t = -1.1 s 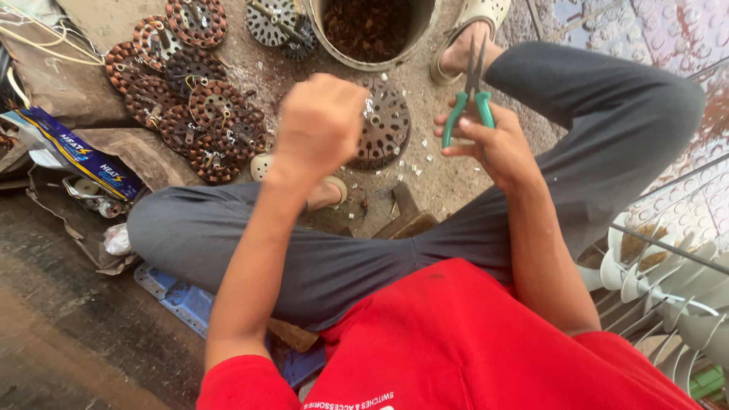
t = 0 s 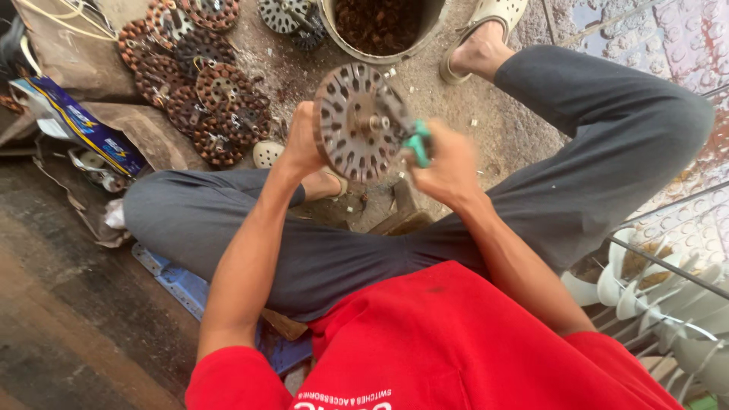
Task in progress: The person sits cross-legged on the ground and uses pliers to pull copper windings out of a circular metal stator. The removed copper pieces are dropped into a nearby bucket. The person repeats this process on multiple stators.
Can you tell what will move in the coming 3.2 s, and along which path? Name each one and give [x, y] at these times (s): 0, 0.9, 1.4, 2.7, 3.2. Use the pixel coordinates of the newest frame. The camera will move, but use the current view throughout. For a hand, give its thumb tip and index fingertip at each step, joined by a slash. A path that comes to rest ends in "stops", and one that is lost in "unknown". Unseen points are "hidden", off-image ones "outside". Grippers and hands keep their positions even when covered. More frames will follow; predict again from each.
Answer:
round slotted metal stator with shaft: [360, 122] [329, 140] [340, 130] [332, 96] [269, 57]
green-handled pliers: [412, 133] [463, 153] [473, 142] [469, 142] [470, 136]
left hand: [356, 126]/[350, 127] [301, 130]/[310, 93] [305, 115]/[325, 78] [347, 112]/[340, 118] [313, 79]/[303, 97]
right hand: [409, 148]/[420, 133] [432, 180]/[438, 160] [442, 165]/[446, 147] [439, 164]/[443, 146] [440, 159]/[443, 141]

